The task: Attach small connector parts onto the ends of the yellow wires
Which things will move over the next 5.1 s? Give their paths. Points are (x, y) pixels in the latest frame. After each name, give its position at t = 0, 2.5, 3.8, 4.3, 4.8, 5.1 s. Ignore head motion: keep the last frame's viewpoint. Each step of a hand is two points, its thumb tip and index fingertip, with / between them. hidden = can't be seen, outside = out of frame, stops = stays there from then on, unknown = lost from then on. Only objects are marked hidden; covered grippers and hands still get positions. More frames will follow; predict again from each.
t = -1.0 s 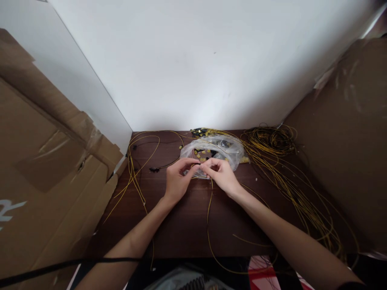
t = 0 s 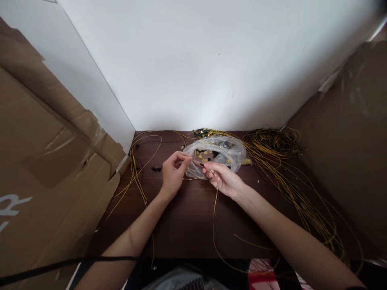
thin yellow wire: (213, 222) (214, 209) (218, 205) (228, 208) (233, 209) (236, 210)
small black connector: (202, 165) hidden (206, 164) (208, 160) (200, 159) (199, 160)
left hand: (192, 158)/(189, 163) (189, 172)/(204, 164) (198, 166)/(198, 168) (191, 162)/(194, 157) (192, 162)/(195, 163) (197, 164)/(199, 158)

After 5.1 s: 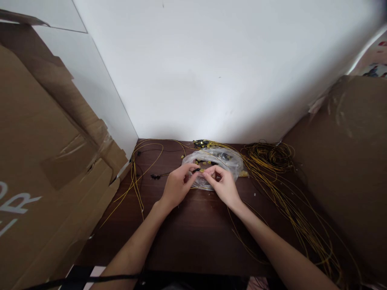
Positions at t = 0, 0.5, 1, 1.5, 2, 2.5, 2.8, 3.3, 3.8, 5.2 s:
left hand: (196, 174)/(198, 168) (198, 176)/(200, 172) (198, 176)/(200, 172) (199, 179)/(203, 174) (197, 176)/(201, 171) (198, 177)/(202, 174) (199, 177)/(203, 175) (199, 176)/(200, 173) (198, 175)/(199, 171) (200, 177)/(202, 174)

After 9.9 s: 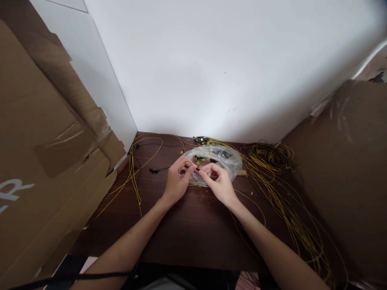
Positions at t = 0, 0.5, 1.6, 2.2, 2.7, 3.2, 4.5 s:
thin yellow wire: (235, 221) (235, 222) (229, 222) (221, 214) (227, 208) (242, 192) (239, 187)
left hand: (196, 166)/(194, 173) (195, 166)/(194, 173) (197, 168)/(196, 174) (181, 154)/(179, 159) (175, 152)/(174, 156) (196, 166)/(195, 165) (195, 171)/(199, 168)

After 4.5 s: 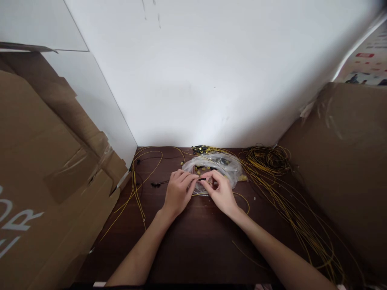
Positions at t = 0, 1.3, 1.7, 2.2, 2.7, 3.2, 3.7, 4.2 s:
thin yellow wire: (241, 195) (194, 193) (166, 179) (164, 175) (165, 175) (167, 177) stops
left hand: (196, 182)/(200, 179) (188, 177)/(193, 173) (194, 180)/(197, 181) (194, 179)/(196, 182) (194, 180)/(196, 182) (196, 179)/(198, 183) stops

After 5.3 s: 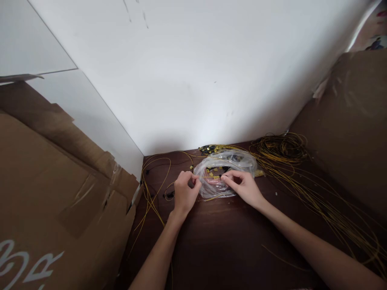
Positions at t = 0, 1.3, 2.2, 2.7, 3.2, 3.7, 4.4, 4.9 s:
thin yellow wire: (169, 187) (166, 184) (166, 185) (166, 183) (162, 184) (156, 188) (156, 188) (158, 192)
left hand: (195, 180)/(197, 184) (204, 183)/(211, 180) (204, 182)/(211, 179) (214, 186)/(218, 183) (203, 179)/(206, 181) (203, 180)/(204, 171) (207, 183)/(210, 182) (193, 175)/(195, 176)

